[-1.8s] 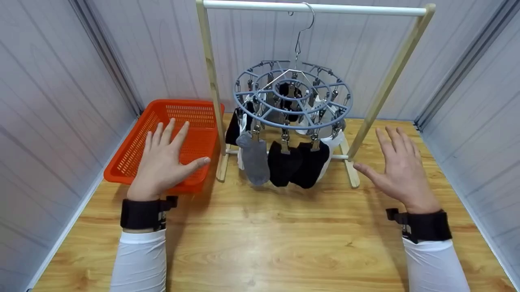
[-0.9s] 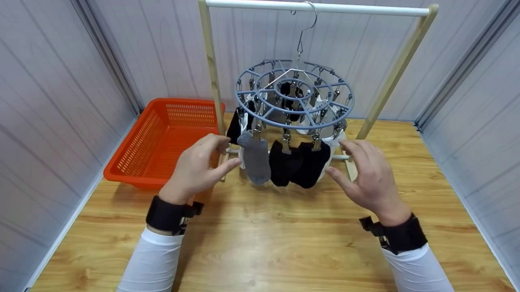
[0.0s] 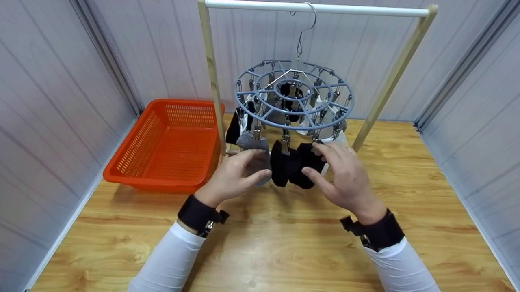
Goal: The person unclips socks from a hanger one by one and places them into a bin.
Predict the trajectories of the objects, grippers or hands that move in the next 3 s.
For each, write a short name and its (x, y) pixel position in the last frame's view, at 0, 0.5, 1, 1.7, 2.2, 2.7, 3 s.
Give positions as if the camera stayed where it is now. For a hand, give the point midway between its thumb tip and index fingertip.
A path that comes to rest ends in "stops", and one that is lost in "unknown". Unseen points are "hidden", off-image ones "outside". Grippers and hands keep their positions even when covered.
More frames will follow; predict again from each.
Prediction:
black sock: (282, 165) (282, 165) (277, 164) (267, 171) (268, 178) stops
left hand: (265, 161) (270, 155) (274, 155) (272, 168) (273, 172) stops
right hand: (306, 155) (301, 157) (296, 159) (281, 152) (273, 145) (275, 141) (279, 140)

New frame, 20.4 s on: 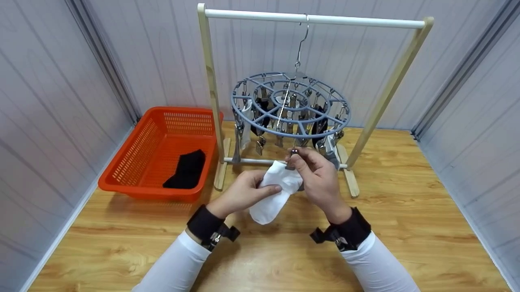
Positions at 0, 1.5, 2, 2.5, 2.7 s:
white sock: (274, 192) (268, 200) (260, 197) (244, 185) (232, 176)
left hand: (278, 185) (270, 194) (262, 189) (248, 174) (239, 163)
right hand: (288, 153) (291, 151) (299, 148) (319, 141) (322, 137)

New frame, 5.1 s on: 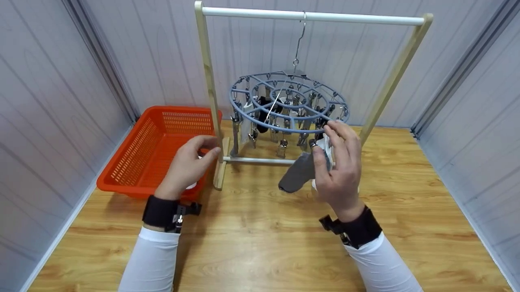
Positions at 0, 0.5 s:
left hand: (216, 144) (241, 157)

